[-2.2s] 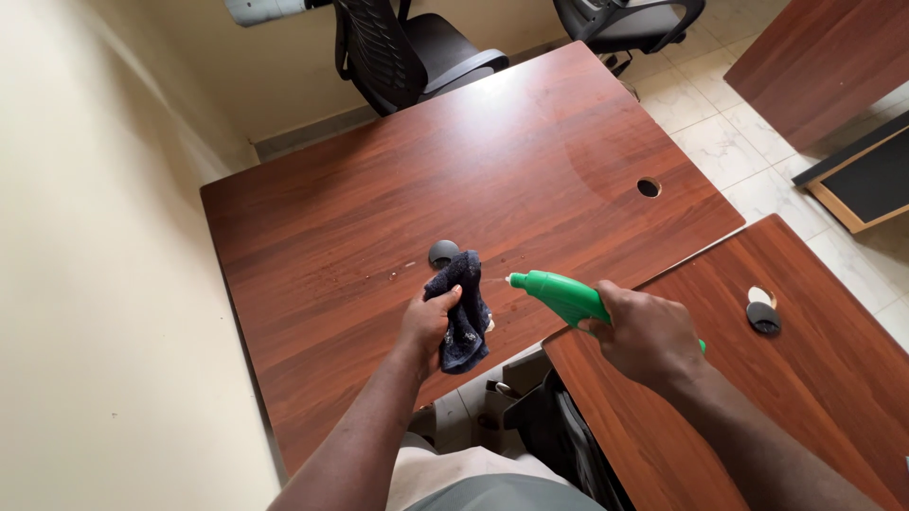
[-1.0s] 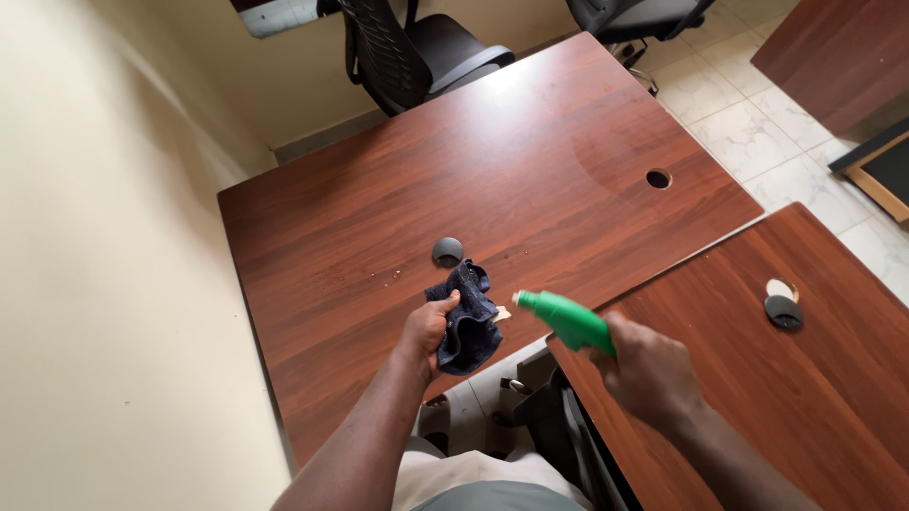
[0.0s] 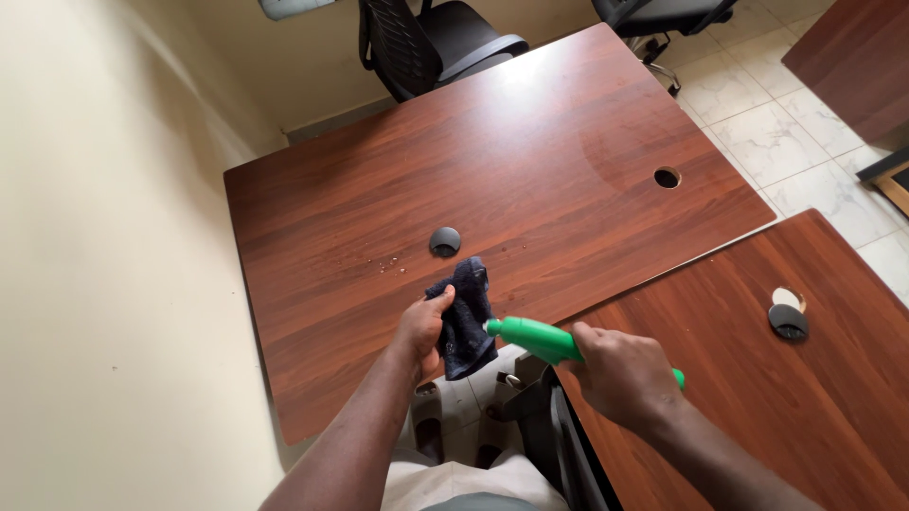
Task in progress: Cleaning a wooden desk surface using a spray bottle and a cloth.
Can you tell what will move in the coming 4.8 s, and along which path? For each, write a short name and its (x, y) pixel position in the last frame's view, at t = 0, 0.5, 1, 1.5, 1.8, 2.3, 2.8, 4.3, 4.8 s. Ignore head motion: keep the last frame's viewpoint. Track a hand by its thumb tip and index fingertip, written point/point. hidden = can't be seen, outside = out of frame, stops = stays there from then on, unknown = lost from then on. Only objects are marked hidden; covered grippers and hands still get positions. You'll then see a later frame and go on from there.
dark blue cloth: (466, 318) (460, 326) (456, 322) (457, 309) (459, 311) (458, 311) (459, 313) (444, 315) (350, 341)
green cleaner bottle: (562, 346) (559, 316) (569, 305) (568, 354) (567, 352) (562, 337) (579, 306) (535, 348) (589, 333)
left hand: (459, 283)/(463, 291) (454, 290)/(463, 302) (445, 285)/(447, 295) (457, 291)/(458, 293) (456, 292)/(456, 297) (458, 295)/(457, 294) (462, 290)/(451, 289) (440, 301)/(433, 294) (341, 326)/(337, 324)
right hand: (571, 369)/(578, 345) (562, 346)/(576, 323) (574, 333)/(589, 317) (569, 372)/(594, 361) (566, 372)/(588, 359) (566, 357)/(590, 348) (583, 332)/(600, 316) (532, 364)/(550, 348) (582, 341)/(590, 330)

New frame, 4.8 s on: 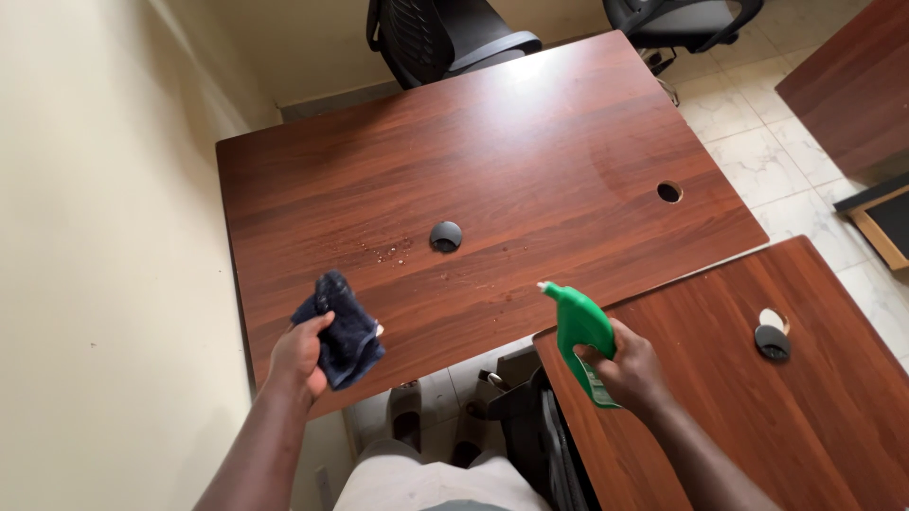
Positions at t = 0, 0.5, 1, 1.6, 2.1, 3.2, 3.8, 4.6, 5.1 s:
dark blue cloth: (342, 331) (341, 351) (355, 345) (349, 342) (340, 354) (314, 379) (312, 323) (307, 341) (340, 356)
green cleaner bottle: (585, 341) (603, 336) (602, 314) (586, 350) (568, 359) (634, 349) (649, 363) stops
left hand: (335, 315)/(330, 312) (342, 333)/(340, 337) (355, 328)/(353, 329) (344, 326)/(335, 324) (329, 338)/(327, 338) (300, 363)/(289, 362) (335, 328)/(325, 322) (367, 349)/(332, 323) (375, 380)/(368, 343)
right hand: (581, 349)/(590, 338) (590, 347)/(599, 333) (596, 321)/(602, 306) (591, 368)/(598, 350) (569, 370)/(580, 357) (625, 355)/(641, 348) (605, 428)/(640, 447) (496, 373)/(511, 351) (454, 380)/(468, 362)

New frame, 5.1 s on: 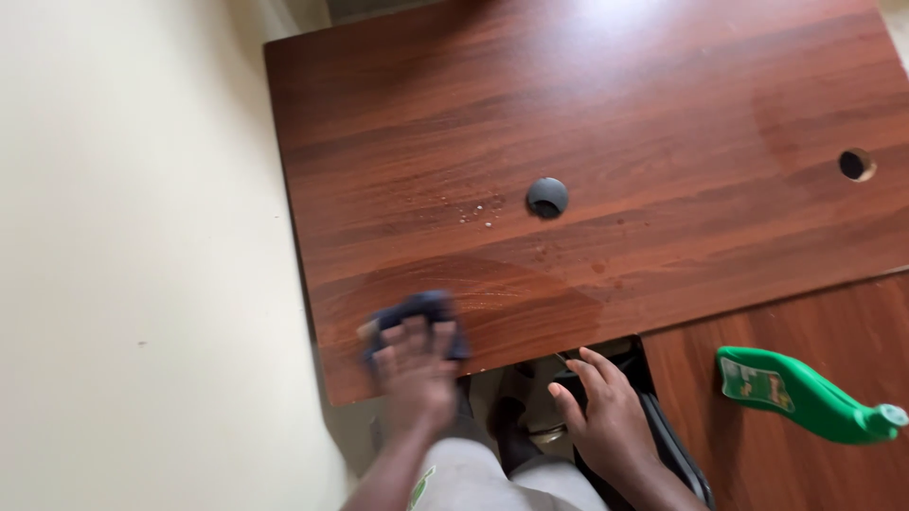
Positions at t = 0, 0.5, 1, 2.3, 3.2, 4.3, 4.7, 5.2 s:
dark blue cloth: (412, 334) (356, 358) (338, 299) (350, 214) (338, 213) (546, 288) (585, 263) (574, 272)
left hand: (449, 363)/(445, 323) (399, 359)/(374, 333) (380, 317)/(361, 281) (392, 240)/(381, 202) (379, 236)/(369, 196) (406, 297)/(368, 203) stops
right hand: (555, 389)/(569, 364) (517, 385)/(532, 364) (488, 348)/(508, 284) (484, 348)/(503, 281) (493, 336)/(503, 287) (500, 308)/(522, 265) (545, 271)/(573, 235) (540, 290)/(551, 254)

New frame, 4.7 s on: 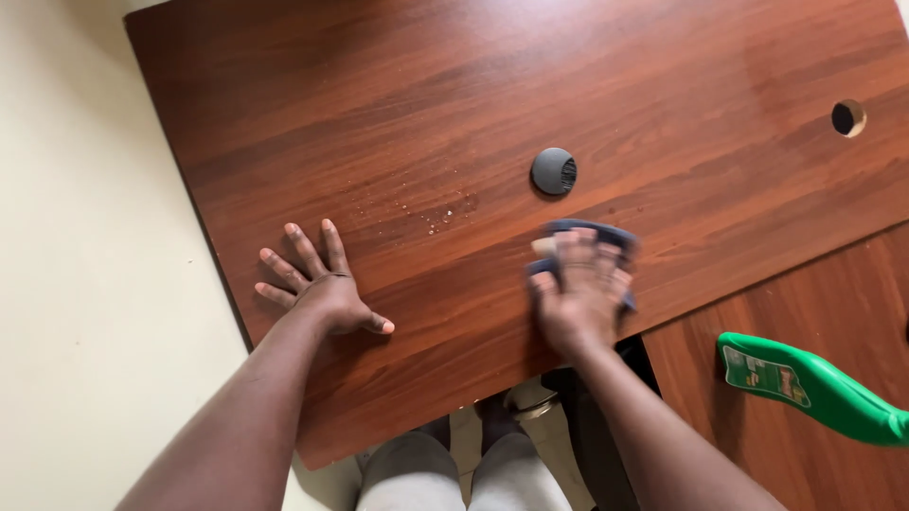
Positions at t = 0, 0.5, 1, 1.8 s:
dark blue cloth: (584, 267) (573, 278) (552, 271) (558, 308)
left hand: (388, 333)/(320, 227) (390, 330)/(321, 223) (393, 334)/(321, 224) (455, 251)/(384, 193)
right hand: (539, 278)/(568, 236) (536, 301)/(545, 260) (511, 309)/(518, 263) (524, 347)/(521, 299)

